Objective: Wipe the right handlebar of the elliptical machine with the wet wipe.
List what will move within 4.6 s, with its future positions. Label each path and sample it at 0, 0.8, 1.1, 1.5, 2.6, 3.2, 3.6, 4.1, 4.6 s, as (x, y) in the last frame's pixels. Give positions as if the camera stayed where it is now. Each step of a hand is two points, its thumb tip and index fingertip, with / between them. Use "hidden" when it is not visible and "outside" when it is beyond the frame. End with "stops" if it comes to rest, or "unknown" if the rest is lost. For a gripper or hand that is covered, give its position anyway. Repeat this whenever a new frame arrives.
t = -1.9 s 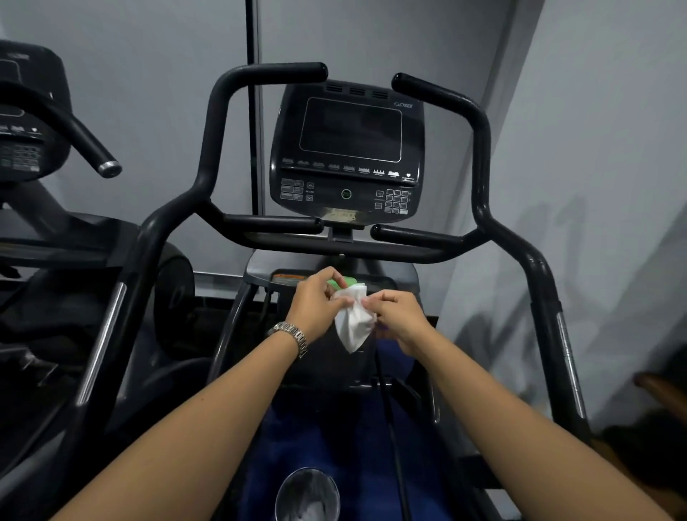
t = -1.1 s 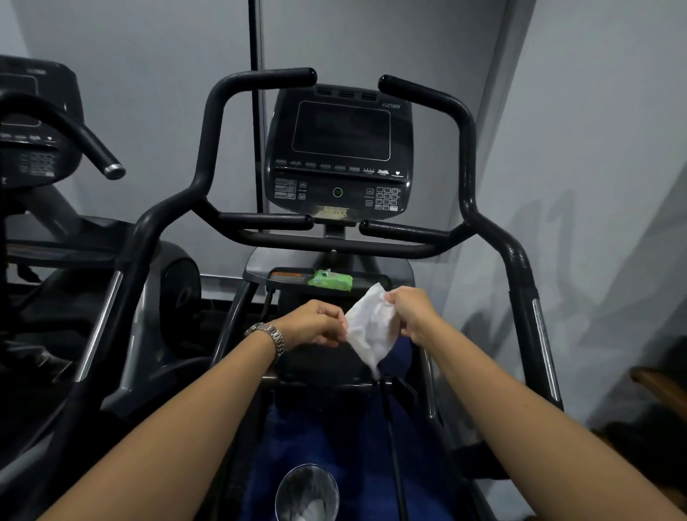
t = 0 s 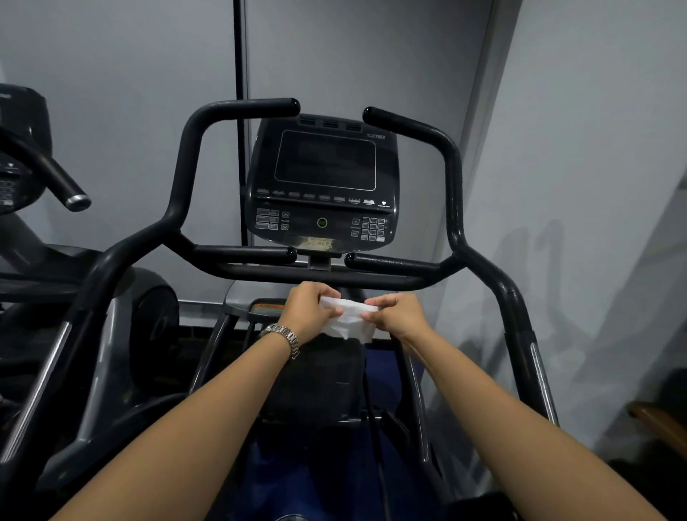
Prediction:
white wet wipe: (349, 318) (387, 309) (392, 309) (416, 266) (372, 266) (372, 258) (363, 257) (391, 260) (387, 255)
left hand: (341, 307)/(338, 294) (382, 292)/(378, 297) (365, 293)/(363, 290) (344, 261)/(345, 243) (352, 261)/(353, 250) stops
right hand: (358, 320)/(363, 307) (385, 300)/(376, 300) (396, 309)/(391, 305) (419, 267)/(415, 258) (368, 277)/(364, 261) (374, 271)/(366, 261) (365, 275)/(358, 264) (392, 272)/(387, 260) (393, 263)/(384, 252)

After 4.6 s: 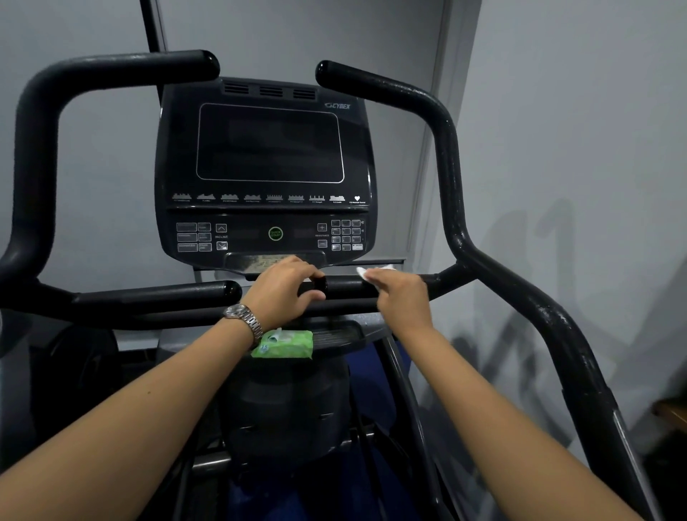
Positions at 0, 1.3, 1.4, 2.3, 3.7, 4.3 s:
white wet wipe: (371, 273) (406, 279) (398, 276) (427, 278) (417, 274) (396, 276)
left hand: (325, 291)/(324, 272) (369, 310)/(359, 257) (369, 313)/(360, 258) (366, 314)/(363, 259) (366, 313)/(363, 260) (366, 310)/(362, 255)
right hand: (381, 283)/(367, 269) (408, 294)/(400, 278) (399, 290)/(390, 274) (428, 290)/(421, 275) (425, 289)/(410, 269) (406, 297)/(389, 275)

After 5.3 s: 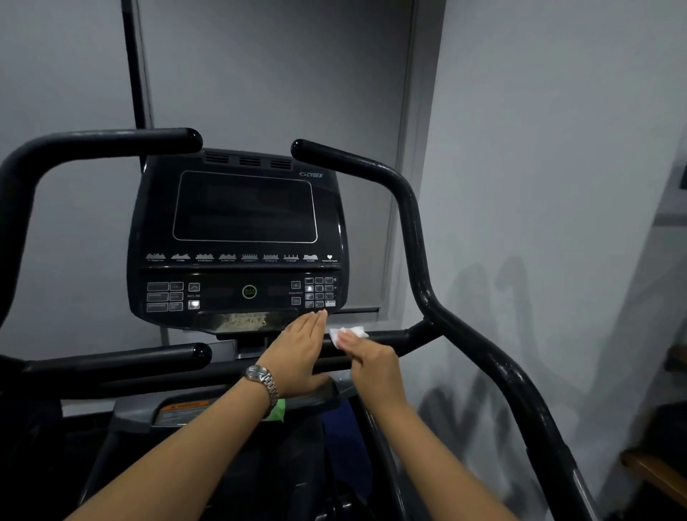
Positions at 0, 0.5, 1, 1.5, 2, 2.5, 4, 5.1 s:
white wet wipe: (347, 335) (337, 328) (319, 197) (329, 140) (318, 145) (324, 142) (368, 163) (383, 165)
left hand: (335, 371)/(327, 306) (342, 350)/(330, 303) (301, 213)/(302, 174) (290, 177)/(294, 137) (296, 184)/(297, 133) (298, 179)/(296, 129) (317, 167)/(315, 151) (317, 169)/(313, 151)
right hand: (356, 354)/(339, 334) (353, 333)/(341, 324) (332, 201)/(326, 193) (332, 148)/(325, 136) (322, 167)/(307, 147) (318, 153)/(311, 138) (362, 175)/(360, 164) (378, 167)/(376, 165)

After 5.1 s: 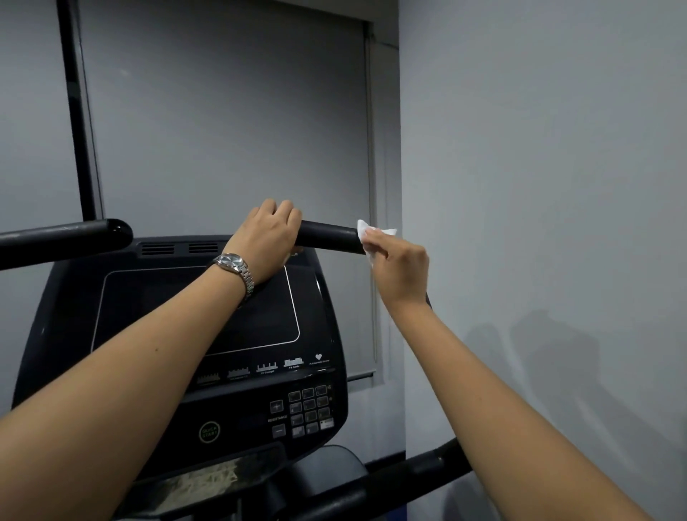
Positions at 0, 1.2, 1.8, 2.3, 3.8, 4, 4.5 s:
white wet wipe: (372, 235) (378, 241) (393, 250) (398, 264) (417, 286) (406, 262) (417, 282)
left hand: (291, 248)/(284, 227) (291, 250)/(284, 230) (338, 276)/(348, 224) (342, 274)/(356, 220) (347, 279)/(357, 223) stops
right hand: (368, 238)/(363, 235) (376, 254)/(371, 246) (389, 258)/(382, 251) (414, 277)/(400, 280) (416, 278)/(415, 262) (409, 254)/(401, 242) (432, 297)/(420, 289)

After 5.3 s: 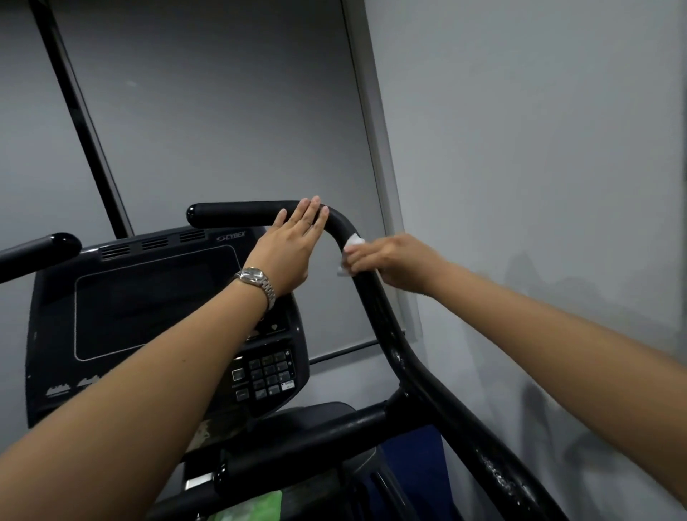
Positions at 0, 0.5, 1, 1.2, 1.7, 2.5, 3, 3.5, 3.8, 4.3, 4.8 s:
white wet wipe: (352, 251) (355, 267) (358, 271) (364, 282) (369, 265) (379, 284) (386, 303) (371, 288) (368, 290) (379, 314) (389, 331)
left hand: (298, 249)/(323, 203) (297, 247)/(324, 201) (289, 247)/(324, 202) (288, 246)/(325, 201) (292, 247)/(324, 202) (294, 250)/(323, 204) (326, 248)/(324, 204) (327, 252)/(325, 204) (324, 253)/(325, 204) stops
right hand: (370, 261)/(354, 273) (365, 286)/(357, 293) (381, 277)/(360, 288) (382, 301)/(362, 296) (378, 275)/(364, 261) (382, 288)/(372, 274) (390, 306)/(379, 290) (382, 311)/(369, 295) (389, 313)/(366, 305) (407, 324)/(381, 337) (391, 336)/(385, 321)

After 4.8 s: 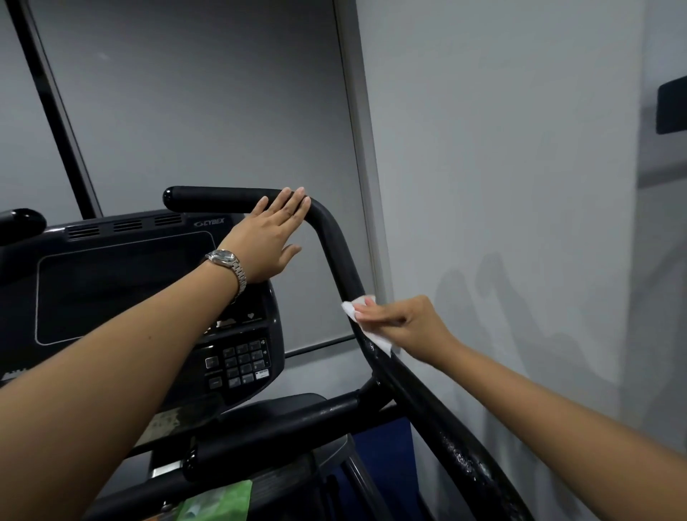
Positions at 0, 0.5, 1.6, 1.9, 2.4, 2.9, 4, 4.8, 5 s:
white wet wipe: (365, 321) (381, 337) (360, 320) (364, 339) (375, 350) (383, 370) (406, 370) (407, 379) (432, 399)
left hand: (300, 242)/(306, 195) (302, 246)/(306, 197) (293, 246)/(303, 197) (287, 254)/(302, 212) (303, 288)/(350, 255) (301, 302)/(356, 269) (311, 300)/(357, 267) (317, 309)/(356, 269) (315, 333)/(361, 299)
right hand: (367, 325)/(361, 311) (374, 328)/(372, 317) (379, 337)/(355, 332) (371, 344)/(359, 352) (363, 359)/(362, 369) (373, 360)/(367, 376) (406, 346)/(375, 355) (430, 359)/(391, 364) (445, 370)/(400, 375)

